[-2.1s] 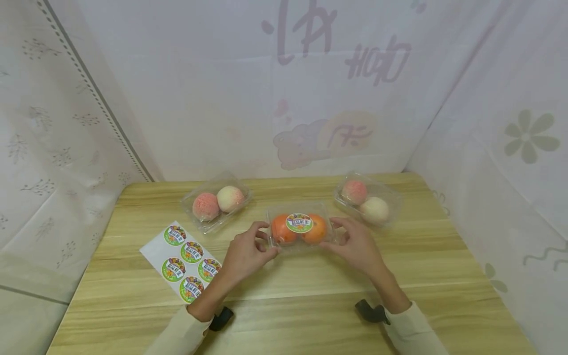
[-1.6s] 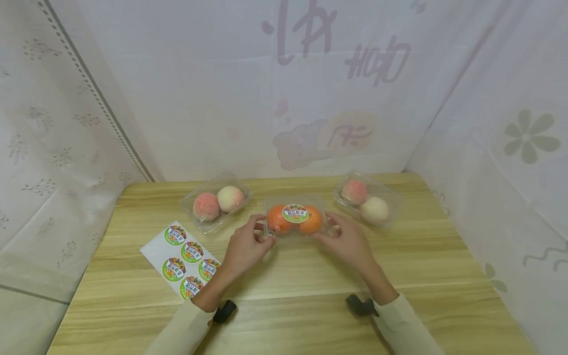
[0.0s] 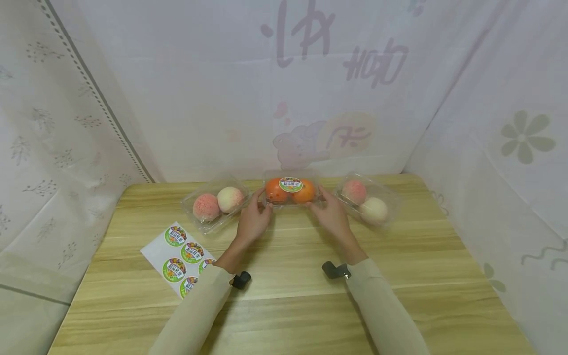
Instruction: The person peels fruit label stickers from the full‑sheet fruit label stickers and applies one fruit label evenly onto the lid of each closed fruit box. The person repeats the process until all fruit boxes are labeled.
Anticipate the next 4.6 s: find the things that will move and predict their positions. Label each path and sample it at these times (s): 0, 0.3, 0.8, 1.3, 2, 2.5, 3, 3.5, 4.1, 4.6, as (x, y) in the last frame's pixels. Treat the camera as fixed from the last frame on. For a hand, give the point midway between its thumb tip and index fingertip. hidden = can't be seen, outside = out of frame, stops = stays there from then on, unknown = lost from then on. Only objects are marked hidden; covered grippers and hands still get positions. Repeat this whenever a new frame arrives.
clear box of peaches: (218, 204) (218, 204) (218, 204) (218, 204) (218, 204) (217, 205) (218, 206) (221, 209) (229, 218) (236, 229)
left hand: (278, 196) (278, 195) (273, 207) (230, 218) (207, 221) (208, 220) (208, 221) (208, 222) (215, 230) (220, 238)
right hand: (324, 193) (324, 192) (329, 195) (301, 208) (261, 203) (256, 198) (257, 204) (259, 211) (264, 217) (271, 225)

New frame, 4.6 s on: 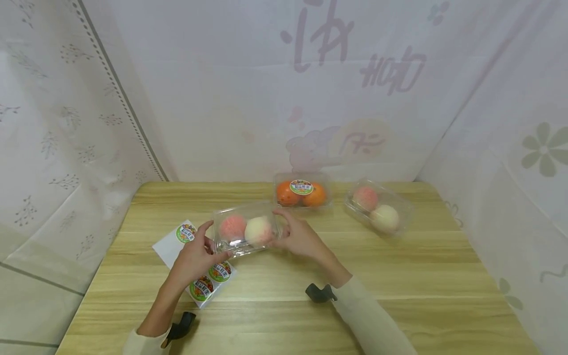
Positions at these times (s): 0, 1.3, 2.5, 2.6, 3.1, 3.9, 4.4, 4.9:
clear box of peaches: (246, 230) (280, 244) (292, 241) stops
white sheet of fruit labels: (193, 263) (193, 263) (193, 263) (193, 263) (194, 263) (199, 262) (225, 271) (250, 271)
oval fruit label sticker: (186, 233) (186, 233) (186, 233) (186, 233) (186, 233) (194, 229) (224, 236) (256, 242)
left hand: (230, 238) (265, 247) (240, 243) (225, 240) (181, 242) (193, 238) (227, 241) (260, 249)
right hand: (280, 227) (315, 245) (328, 244) (329, 244) (329, 244) (329, 244) (328, 244) (332, 234)

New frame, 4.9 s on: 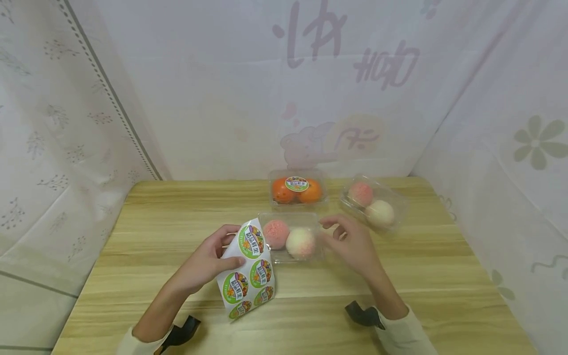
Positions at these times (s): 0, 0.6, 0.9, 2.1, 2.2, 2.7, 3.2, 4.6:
white sheet of fruit labels: (246, 270) (274, 268) (275, 261) (277, 262) (277, 262) (276, 265) (273, 263) (256, 259)
oval fruit label sticker: (251, 241) (283, 244) (284, 244) (286, 248) (286, 248) (285, 251) (284, 252) (277, 242)
left hand: (256, 247) (288, 250) (290, 249) (292, 252) (292, 253) (290, 243) (288, 239) (269, 234)
right hand: (328, 230) (292, 235) (292, 235) (295, 238) (296, 238) (296, 240) (296, 239) (300, 243)

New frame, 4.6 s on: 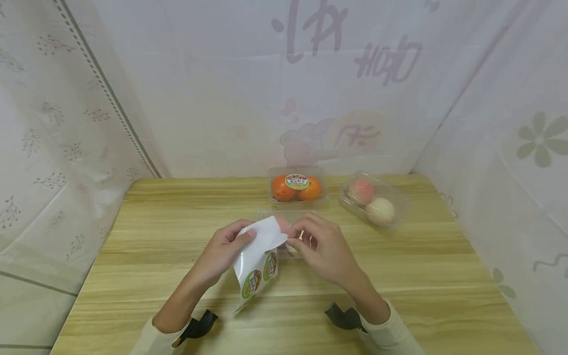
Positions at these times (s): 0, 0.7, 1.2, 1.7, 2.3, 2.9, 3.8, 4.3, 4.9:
white sheet of fruit labels: (256, 258) (248, 260) (235, 261) (217, 273) (208, 263) stops
oval fruit label sticker: (276, 242) (273, 242) (275, 240) (279, 237) (284, 236) (286, 232) (285, 238) (280, 225) (284, 221)
left hand: (268, 233) (250, 235) (227, 233) (202, 235) (190, 228) (219, 216) (292, 232) (280, 225) (283, 221)
right hand: (300, 242) (299, 242) (300, 242) (303, 241) (306, 239) (307, 231) (297, 229) (299, 227) (305, 219)

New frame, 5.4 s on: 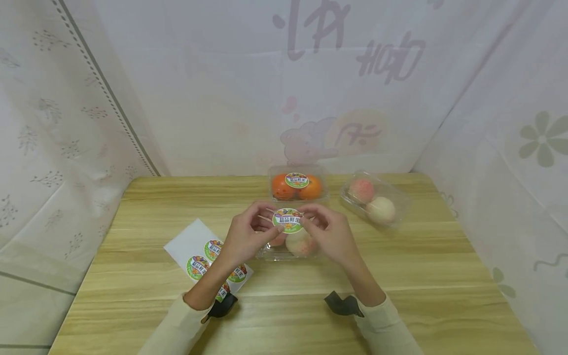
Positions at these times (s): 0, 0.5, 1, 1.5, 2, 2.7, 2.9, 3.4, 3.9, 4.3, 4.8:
left hand: (290, 220) (290, 221) (289, 224) (289, 226) (288, 229) stops
right hand: (309, 217) (309, 219) (310, 223) (309, 224) (308, 226) (306, 227) stops

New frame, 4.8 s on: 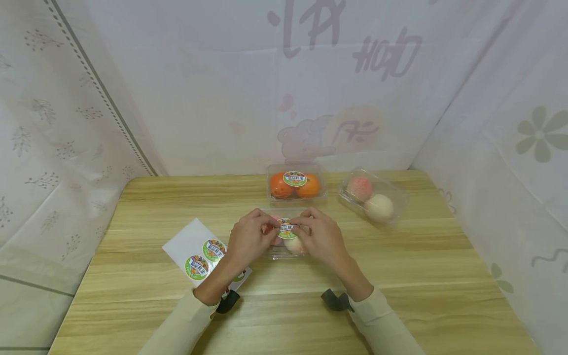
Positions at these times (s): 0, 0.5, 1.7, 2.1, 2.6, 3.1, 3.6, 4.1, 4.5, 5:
clear box of peaches: (287, 235) (287, 235) (287, 235) (287, 235) (287, 234) (286, 233) (285, 233) (280, 232) (274, 230) (266, 229)
oval fruit label sticker: (287, 229) (287, 229) (287, 228) (287, 228) (287, 229) (286, 228) (285, 227) (279, 226) (274, 225) (264, 224)
left hand: (287, 230) (288, 231) (267, 232) (267, 236) (268, 240) (269, 240) (269, 239) (262, 238) (256, 236) (246, 231)
right hand: (301, 228) (304, 228) (326, 230) (328, 236) (327, 243) (326, 242) (324, 242) (319, 243) (312, 244) (300, 245)

